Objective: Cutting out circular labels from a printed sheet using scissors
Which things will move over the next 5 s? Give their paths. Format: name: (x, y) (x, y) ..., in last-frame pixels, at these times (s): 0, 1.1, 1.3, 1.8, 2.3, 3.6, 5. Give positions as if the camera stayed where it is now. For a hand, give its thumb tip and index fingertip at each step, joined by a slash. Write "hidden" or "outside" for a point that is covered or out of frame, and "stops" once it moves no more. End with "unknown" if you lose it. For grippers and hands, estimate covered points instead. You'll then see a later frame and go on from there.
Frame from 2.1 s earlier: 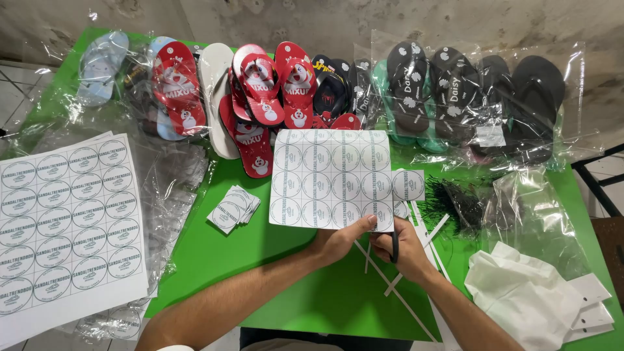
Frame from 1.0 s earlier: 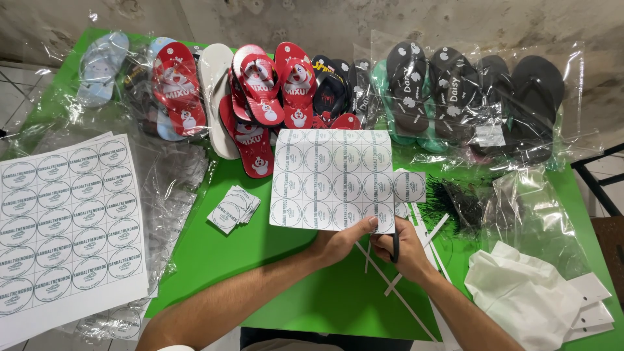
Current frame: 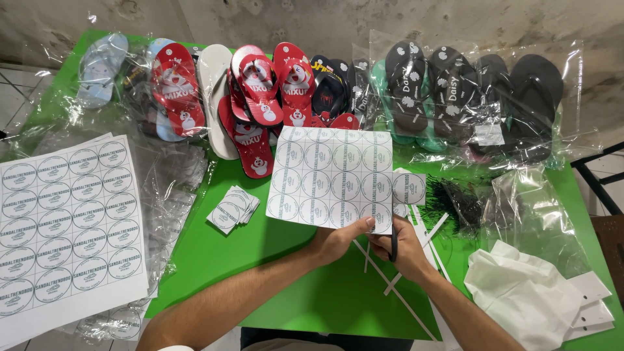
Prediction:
single square-cut label: (409, 188) (411, 190) (412, 190) (412, 191) (412, 192) (416, 195) (418, 200)
left hand: (388, 225)/(385, 219) (385, 223)/(386, 226) (385, 228)/(387, 230) (383, 222)/(384, 229) (388, 228)/(389, 241) stops

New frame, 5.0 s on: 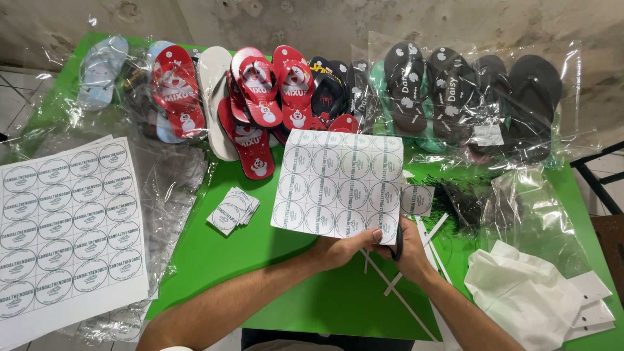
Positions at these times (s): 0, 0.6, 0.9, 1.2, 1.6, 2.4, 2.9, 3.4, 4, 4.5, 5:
printed sheet of round labels: (339, 186) (340, 187) (341, 185) (341, 185) (342, 186) (336, 181) (332, 166) (377, 160) (343, 156) (337, 148) (328, 141)
black-handled scissors: (400, 239) (400, 239) (400, 239) (400, 238) (401, 238) (397, 234) (406, 220) (428, 216) (404, 226) (384, 234) (404, 222)
single square-cut label: (417, 200) (418, 201) (418, 202) (419, 202) (419, 203) (385, 212) stops
left hand: (388, 230)/(386, 241) (386, 231)/(385, 242) (388, 232)/(389, 243) (388, 238)/(388, 248) (384, 238)/(384, 247) (380, 223)/(376, 228) (342, 228)/(339, 225) (354, 214)/(359, 204) (346, 206)/(346, 197) (333, 191)/(330, 184) (326, 187)/(315, 177)
right hand: (371, 231)/(379, 234) (372, 232)/(381, 235) (373, 230)/(381, 235) (373, 231)/(380, 235) (371, 233)/(381, 236) (370, 223)/(373, 225) (390, 222)/(378, 219) (410, 201)/(416, 208) (379, 220)/(383, 224) (363, 238)/(369, 245) (386, 224)/(390, 229)

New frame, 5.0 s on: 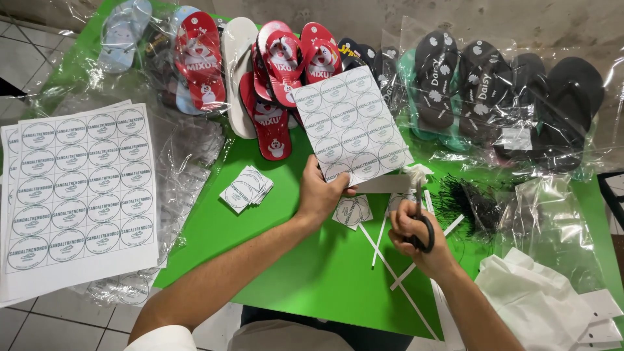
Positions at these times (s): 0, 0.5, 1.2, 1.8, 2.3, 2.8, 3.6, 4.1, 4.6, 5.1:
printed sheet of round labels: (351, 129) (366, 140) (365, 143) (365, 143) (365, 144) (366, 144) stops
black-handled scissors: (420, 219) (391, 237) stops
left hand: (344, 175)/(333, 164) (369, 189)/(356, 172) (372, 193)/(355, 173) (374, 194)/(359, 176) (375, 194)/(359, 176) (372, 193)/(358, 178) (374, 195)/(359, 181) stops
right hand: (402, 219)/(405, 226) (370, 241)/(384, 247) (367, 242)/(382, 249) (368, 239)/(383, 249) stops

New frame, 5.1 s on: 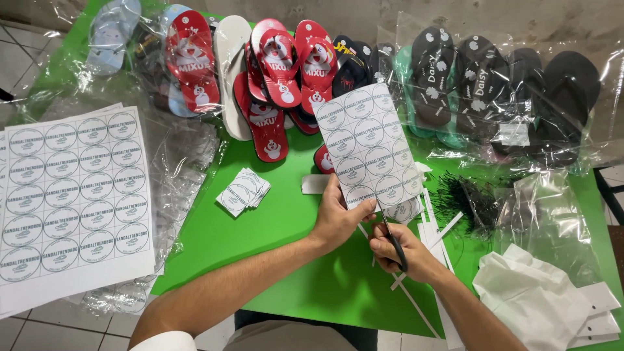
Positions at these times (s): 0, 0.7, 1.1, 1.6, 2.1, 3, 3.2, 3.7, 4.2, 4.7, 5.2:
printed sheet of round labels: (367, 147) (368, 149) (368, 149) (369, 149) (370, 152) (372, 154) (375, 155) stops

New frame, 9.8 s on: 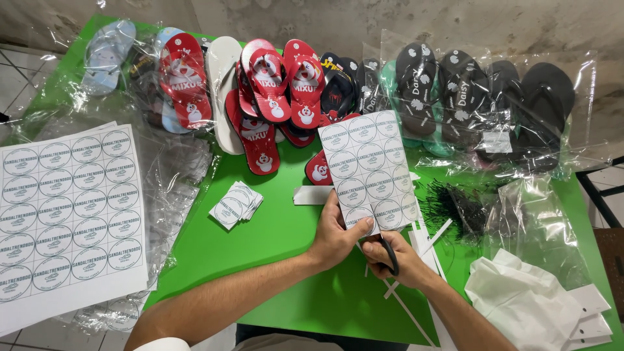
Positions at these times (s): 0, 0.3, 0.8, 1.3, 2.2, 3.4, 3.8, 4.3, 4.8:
printed sheet of round labels: (370, 173) (372, 177) (353, 171) (335, 159) (344, 171) (333, 165) (336, 166) stops
black-handled scissors: (382, 241) (382, 241) (385, 255) (389, 236) (416, 227) (378, 243) stops
left hand: (371, 220)/(360, 190) (359, 204)/(358, 184) (353, 189)/(348, 174) (353, 187)/(349, 168) (357, 199)/(351, 205) (360, 198)/(362, 210) (365, 205)/(370, 208) (372, 209)/(374, 214) (372, 209)/(375, 215)
right hand: (365, 247)/(379, 258) (364, 250)/(379, 258) (361, 260)/(379, 257) (364, 233)/(376, 237) (398, 214)/(401, 210) (360, 249)/(373, 256) (362, 243)/(370, 250) stops

